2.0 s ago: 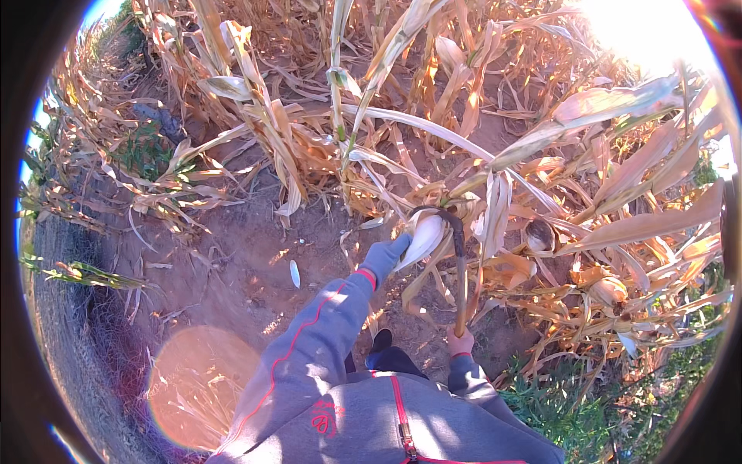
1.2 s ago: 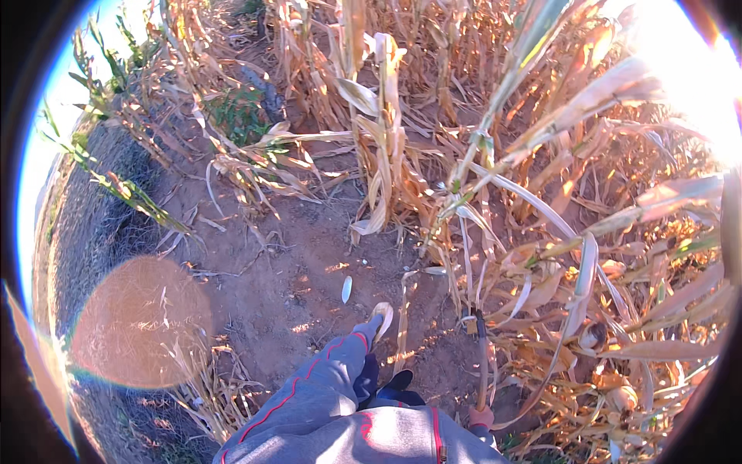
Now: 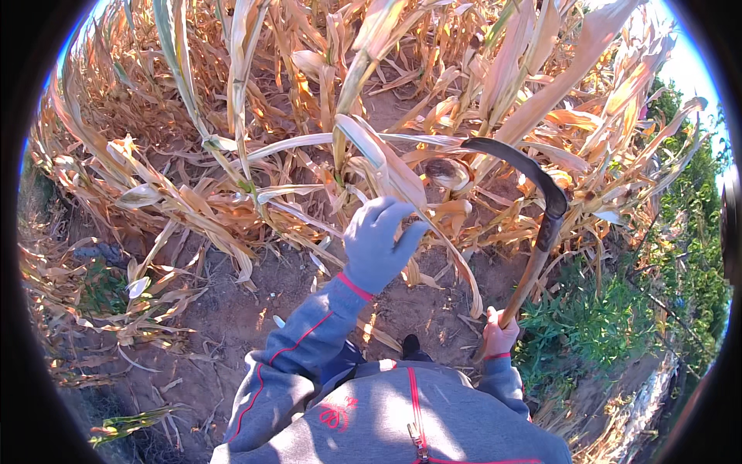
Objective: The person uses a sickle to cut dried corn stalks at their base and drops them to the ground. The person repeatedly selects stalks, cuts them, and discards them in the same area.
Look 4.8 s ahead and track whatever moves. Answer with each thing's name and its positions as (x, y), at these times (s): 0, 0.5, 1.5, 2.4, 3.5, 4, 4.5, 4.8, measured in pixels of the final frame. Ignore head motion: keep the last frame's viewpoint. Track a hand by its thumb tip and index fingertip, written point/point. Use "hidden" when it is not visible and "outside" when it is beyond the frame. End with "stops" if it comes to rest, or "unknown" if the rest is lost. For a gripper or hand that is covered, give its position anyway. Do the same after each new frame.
sickle with wooden handle: (545, 238) (552, 191) (443, 293) hidden (538, 237) (609, 214) (581, 213) (523, 288)
ear of corn in husk with dark silk: (446, 174) (428, 208) (395, 271) hidden hidden hidden hidden hidden
ear of corn in tan husk: (542, 188) (542, 188) (542, 188) (542, 188) (541, 198) (523, 207) (519, 214) (431, 300)
left hand: (424, 226)/(407, 207) (426, 227)/(406, 227) (384, 283)/(375, 289) (138, 255)/(144, 259) (528, 207)/(510, 199) (498, 222)/(487, 228) (490, 225)/(480, 234) (416, 309)/(410, 311)
right hand: (488, 313)/(493, 320) (507, 270)/(512, 276) (473, 341)/(480, 337) (458, 338)/(467, 336) (517, 301)/(518, 303) (550, 267)/(551, 272) (538, 275)/(539, 280) (516, 344)/(520, 343)

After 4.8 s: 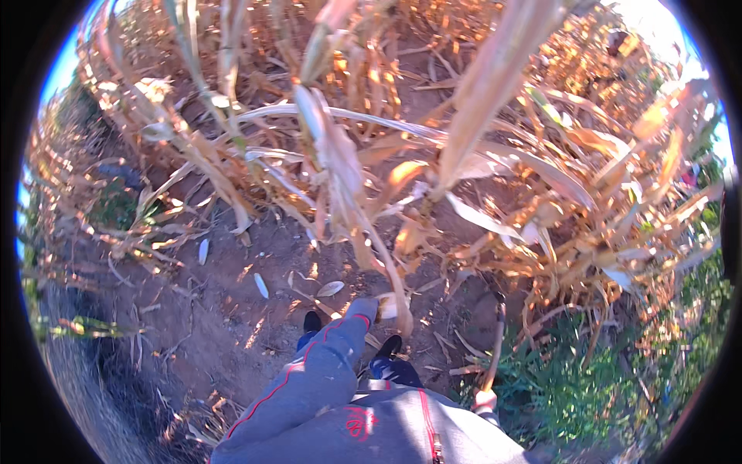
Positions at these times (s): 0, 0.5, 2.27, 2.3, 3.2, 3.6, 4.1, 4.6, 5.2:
sickle with wooden handle: (500, 328) (432, 297) (463, 326) (469, 326) (447, 288) (452, 298) (428, 300) (407, 301) (455, 342)
ear of corn in tan husk: (387, 306) (233, 287) hidden hidden hidden hidden hidden hidden hidden
bundle of dried corn stalks: (446, 180) (446, 180) (446, 180) (446, 180) (501, 210) (421, 222) (431, 163) (400, 181) (374, 195)
left hand: (374, 311)/(369, 311) (230, 287)/(229, 293) (440, 175)/(414, 145) (452, 190)/(432, 157) (528, 214)/(526, 212) (429, 202)/(429, 199) (427, 160)/(446, 148) (401, 178)/(414, 168) (372, 188)/(377, 164)
right hand: (471, 385)/(476, 385) (412, 324)/(421, 320) (419, 388)/(443, 378) (424, 383)/(446, 375) (423, 306)/(433, 303) (410, 329)/(423, 325) (394, 325)/(408, 318) (381, 326)/(395, 318) (418, 364)/(434, 358)

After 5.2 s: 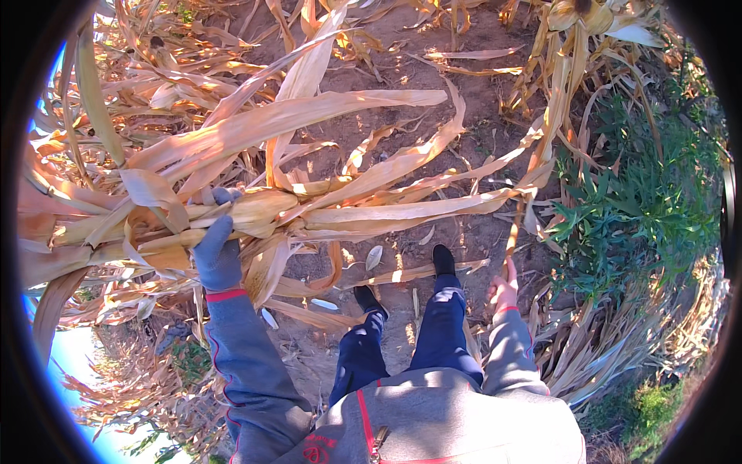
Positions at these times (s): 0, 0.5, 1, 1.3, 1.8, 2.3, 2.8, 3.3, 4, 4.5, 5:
sickle with wooden handle: (516, 226) (473, 227) (422, 228) (479, 230) hidden hidden hidden (407, 237) hidden hidden hidden
bundle of dried corn stalks: (243, 218) (256, 252) (244, 254) (198, 316) (182, 207) (199, 298) (204, 299) (185, 356) (157, 252) (184, 311) (200, 337)
left hand: (226, 223)/(214, 193) (242, 250)/(229, 236) (212, 257)/(222, 256) (179, 312)/(186, 307) (157, 194)/(154, 183) (189, 298)/(180, 293) (195, 313)/(190, 307) (173, 365)/(168, 361) (132, 240)/(130, 235) (172, 327)/(164, 324) (194, 351)/(189, 348)
right hand: (493, 278)/(507, 257) (417, 260)/(415, 239) (429, 281)/(425, 260) (470, 292)/(472, 266) (374, 270)/(368, 249) (362, 267)/(360, 266) (365, 259)/(362, 256) (417, 266)/(408, 248) (315, 270)/(314, 263) (319, 275)/(320, 270) (330, 286)/(332, 282)

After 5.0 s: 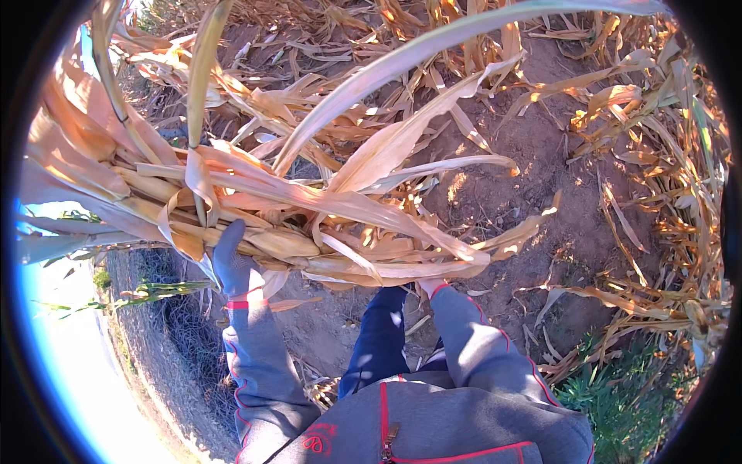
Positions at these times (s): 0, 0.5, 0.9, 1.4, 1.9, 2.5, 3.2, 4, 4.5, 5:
sickle with wooden handle: hidden (502, 247) (468, 251) (424, 256) (381, 178) (351, 121) (346, 151) (359, 141) (255, 181) (177, 168)
bundle of dried corn stalks: (267, 226) (214, 363) outside outside (136, 311) stops
short dried corn stalk: hidden hidden hidden hidden (275, 100) (275, 100) (229, 153) (232, 368) (274, 409) (208, 388)
left hand: (238, 231)/(229, 216) (187, 380)/(180, 372) outside outside (270, 411)/(274, 414) (211, 129)/(191, 126) (196, 121)/(198, 123) outside outside (212, 353)/(223, 350)
right hand: (410, 276)/(411, 273) (512, 293)/(510, 273) (539, 289)/(530, 272) (486, 294)/(470, 281) (444, 284)/(451, 252) (371, 169)/(373, 146) (360, 187)/(361, 173) (385, 180)/(381, 162) (290, 220)/(286, 197) (217, 195)/(219, 186)

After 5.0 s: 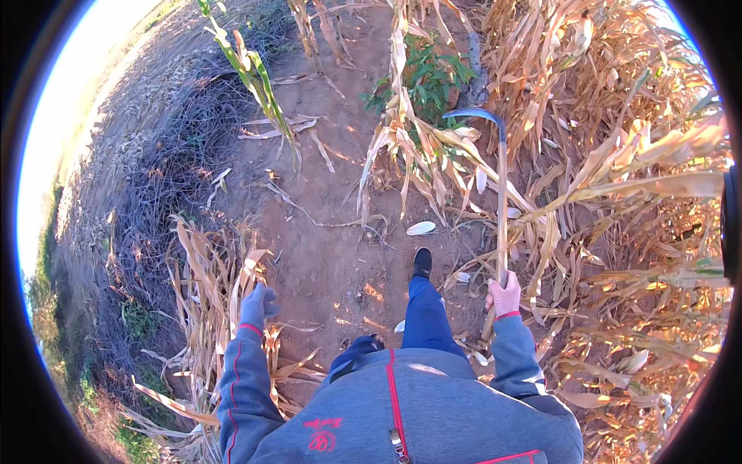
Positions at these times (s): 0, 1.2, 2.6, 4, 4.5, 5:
sickle with wooden handle: (502, 180) (417, 146) (519, 163) (446, 124) (468, 165) (472, 167)
ear of corn in husk with brown silk: hidden hidden (473, 125) (407, 113) (429, 147) (433, 148)
bent dried corn stalk: (458, 145) (458, 145) (473, 166) (449, 155) (471, 210) (471, 210)
left hand: (259, 286)/(270, 292) (385, 185)/(381, 184) (476, 138)/(464, 136) (391, 109)/(389, 110) (414, 135)/(411, 134) (426, 149)/(421, 145)
right hand: (491, 284)/(497, 277) (481, 191)/(467, 167) (529, 235)/(531, 215) (477, 170)/(475, 158) (503, 229)/(496, 217) (498, 233)/(486, 222)

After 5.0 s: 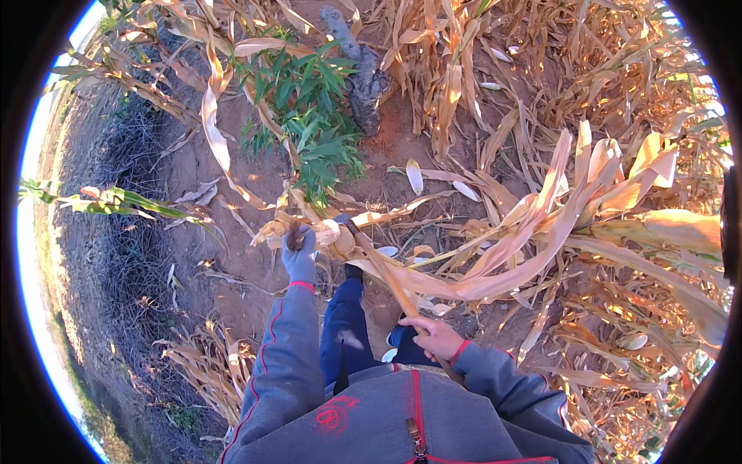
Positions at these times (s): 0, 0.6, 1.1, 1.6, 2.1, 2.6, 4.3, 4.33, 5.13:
sickle with wooden handle: (371, 253) (551, 262) (512, 291) (487, 313) (518, 335) (554, 292) (519, 264) (518, 264) (645, 370)
ear of corn in husk with brown silk: (317, 234) (461, 148) hidden hidden hidden hidden hidden hidden hidden
ear of corn in white husk: hidden hidden hidden (546, 187) (591, 154) (504, 193) (463, 215) (475, 195) hidden
bent dried corn stalk: (400, 273) (400, 273) (400, 273) (400, 273) (400, 273) (400, 273) (400, 273) (400, 273) (405, 194)
left hand: (311, 237)/(303, 232) (441, 125)/(436, 113) (583, 145)/(604, 130) (539, 189)/(542, 178) (589, 189)/(594, 177) (502, 195)/(504, 174) (455, 207)/(454, 228) (464, 188)/(461, 207) (401, 209)/(403, 175)
right hand: (422, 348)/(407, 330) (509, 402)/(511, 389) (473, 424)/(477, 413) (389, 427)/(411, 427) (375, 434)/(398, 436) (407, 404)/(424, 407) (444, 341)/(448, 343) (447, 342)/(451, 344) (533, 339)/(529, 348)

